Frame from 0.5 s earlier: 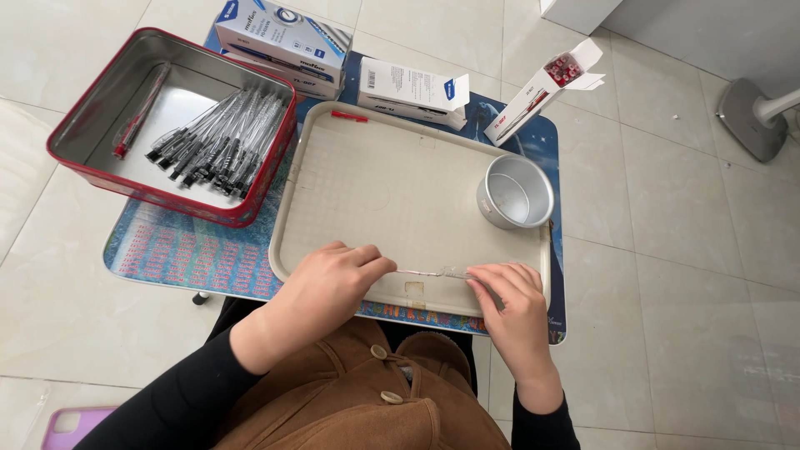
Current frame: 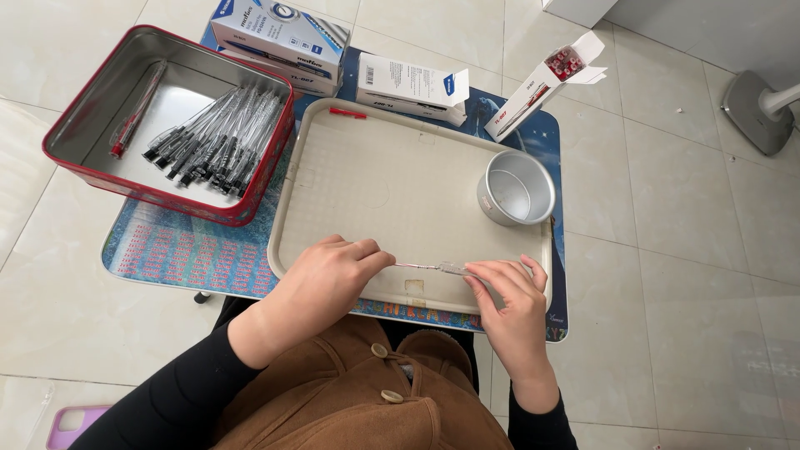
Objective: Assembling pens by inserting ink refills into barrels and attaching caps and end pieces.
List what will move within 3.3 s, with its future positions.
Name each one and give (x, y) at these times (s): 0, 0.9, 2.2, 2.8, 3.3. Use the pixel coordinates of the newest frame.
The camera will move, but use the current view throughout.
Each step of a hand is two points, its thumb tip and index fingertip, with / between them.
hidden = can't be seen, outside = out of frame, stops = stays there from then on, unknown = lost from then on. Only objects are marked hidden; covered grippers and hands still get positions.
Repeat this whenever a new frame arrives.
red pen cap: (348, 112) hidden (432, 244) (433, 253) (292, 168)
clear pen barrel: (455, 269) (486, 244) (450, 248) (449, 262) hidden
left hand: (351, 269)/(388, 262) (347, 138)/(350, 121) (417, 238)/(422, 238) (417, 238)/(430, 236) (258, 166)/(275, 176)
right hand: (468, 277)/(465, 273) (480, 249)/(485, 237) (449, 253)/(453, 243) (446, 264)/(447, 253) (449, 274)/(476, 231)

